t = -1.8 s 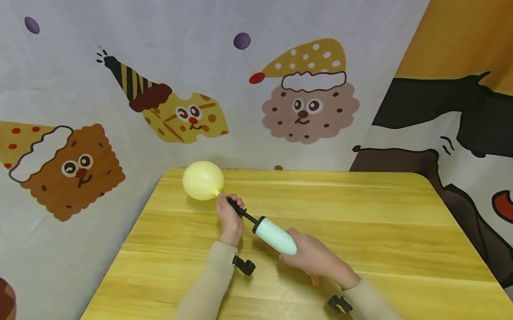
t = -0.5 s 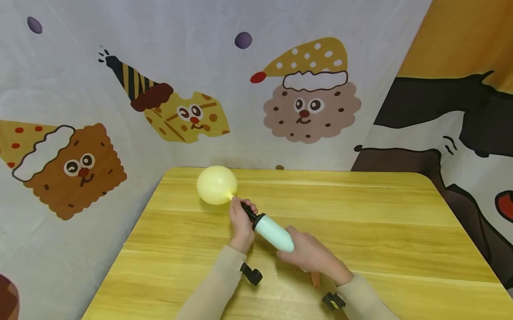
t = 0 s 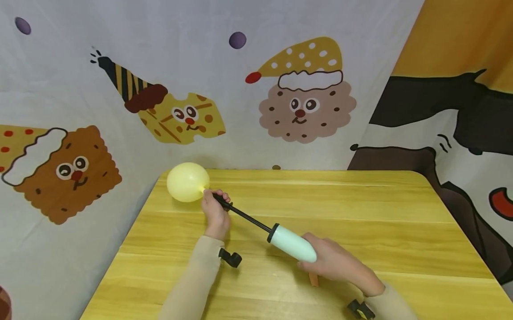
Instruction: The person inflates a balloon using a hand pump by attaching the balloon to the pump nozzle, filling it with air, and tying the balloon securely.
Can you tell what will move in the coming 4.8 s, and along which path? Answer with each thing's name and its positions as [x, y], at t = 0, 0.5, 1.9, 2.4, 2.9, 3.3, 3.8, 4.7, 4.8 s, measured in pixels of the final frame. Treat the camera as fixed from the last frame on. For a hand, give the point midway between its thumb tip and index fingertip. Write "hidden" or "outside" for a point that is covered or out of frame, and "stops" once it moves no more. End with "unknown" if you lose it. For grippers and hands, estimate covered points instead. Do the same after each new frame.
yellow balloon: [188, 182] [202, 184] [195, 187] [209, 189] [210, 187] [183, 184] [200, 186] [201, 178] [191, 179]
mint green hand pump: [285, 239] [272, 236] [276, 238] [267, 234] [264, 229] [280, 238] [267, 236] [267, 229] [272, 232]
left hand: [215, 192] [225, 197] [218, 197] [234, 203] [234, 199] [211, 193] [224, 199] [225, 193] [219, 190]
right hand: [296, 255] [286, 254] [290, 256] [282, 252] [279, 248] [292, 255] [282, 253] [280, 247] [284, 249]

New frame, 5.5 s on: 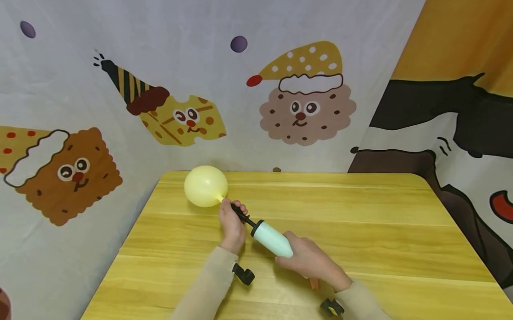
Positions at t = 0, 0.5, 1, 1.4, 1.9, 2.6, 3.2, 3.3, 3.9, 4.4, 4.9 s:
yellow balloon: [205, 186] [213, 189] [214, 186] [215, 183] [219, 179] [233, 175] [259, 173] [259, 173] [266, 177] [271, 181] [282, 184]
mint green hand pump: [265, 235] [264, 232] [262, 230] [266, 234] [307, 224] [365, 221] [377, 223] [376, 223] [375, 229] stops
left hand: [231, 201] [238, 204] [238, 201] [232, 199] [234, 194] [241, 200] [248, 206] [249, 207] [255, 210] [263, 214] [271, 216]
right hand: [279, 253] [276, 251] [274, 250] [278, 253] [317, 243] [375, 238] [387, 242] [387, 242] [357, 223] [300, 213] [280, 209]

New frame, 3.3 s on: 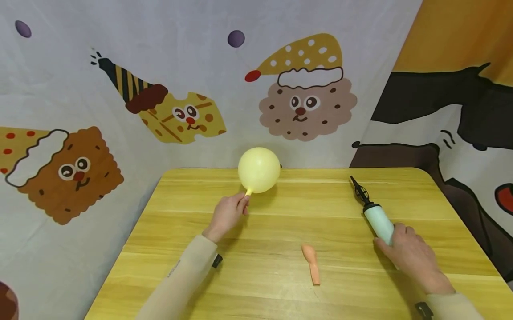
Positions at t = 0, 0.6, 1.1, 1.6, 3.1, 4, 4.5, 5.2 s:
yellow balloon: [259, 170] [266, 174] [271, 177] [282, 180] [303, 166] [274, 183] [259, 196] [236, 205]
left hand: [249, 204] [256, 206] [264, 210] [272, 213] [281, 222] [283, 213] [287, 219] [263, 213]
right hand: [389, 238] [358, 219] [301, 210] [280, 206] [293, 191] [289, 214] [284, 224] [291, 227]

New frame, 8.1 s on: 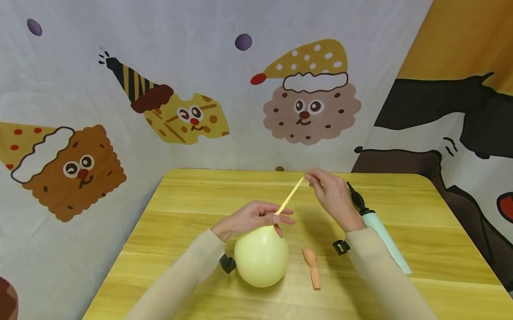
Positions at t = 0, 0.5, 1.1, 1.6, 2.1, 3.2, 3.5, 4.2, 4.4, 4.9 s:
yellow balloon: [261, 255] [274, 239] [263, 226] [258, 213] [266, 226] [273, 251] [273, 252] [274, 252] [270, 254] [274, 247]
left hand: [288, 217] [274, 189] [286, 197] [286, 202] [287, 205] [277, 209] [278, 209] [278, 207] [281, 210] [284, 205]
right hand: [308, 177] [294, 197] [288, 214] [287, 216] [286, 215] [280, 206] [279, 207] [284, 209] [285, 211] [292, 211]

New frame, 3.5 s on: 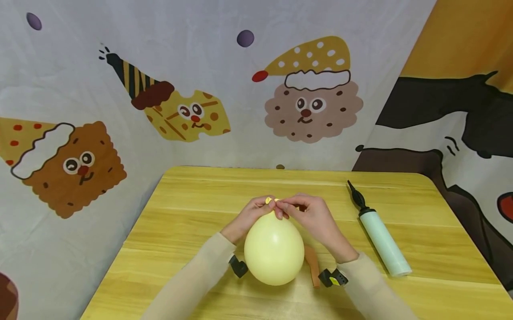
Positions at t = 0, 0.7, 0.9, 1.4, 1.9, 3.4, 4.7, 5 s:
yellow balloon: [274, 250] [274, 250] [270, 252] [275, 246] [276, 250] [271, 255] [282, 249] [283, 243]
right hand: [280, 205] [285, 208] [286, 210] [293, 210] [295, 217] [291, 211] stops

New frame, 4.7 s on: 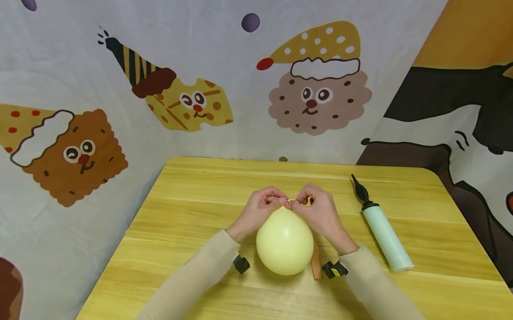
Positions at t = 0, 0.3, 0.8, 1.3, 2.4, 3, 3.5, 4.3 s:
yellow balloon: [285, 243] [285, 236] [285, 234] [286, 219] [284, 197] [263, 193] [213, 181] [228, 164]
left hand: [288, 200] [287, 196] [289, 197] [273, 187] [264, 187] [252, 188] [207, 173] [217, 178]
right hand: [297, 204] [297, 205] [295, 207] [293, 200] [297, 198] [300, 196] [317, 200] [331, 201]

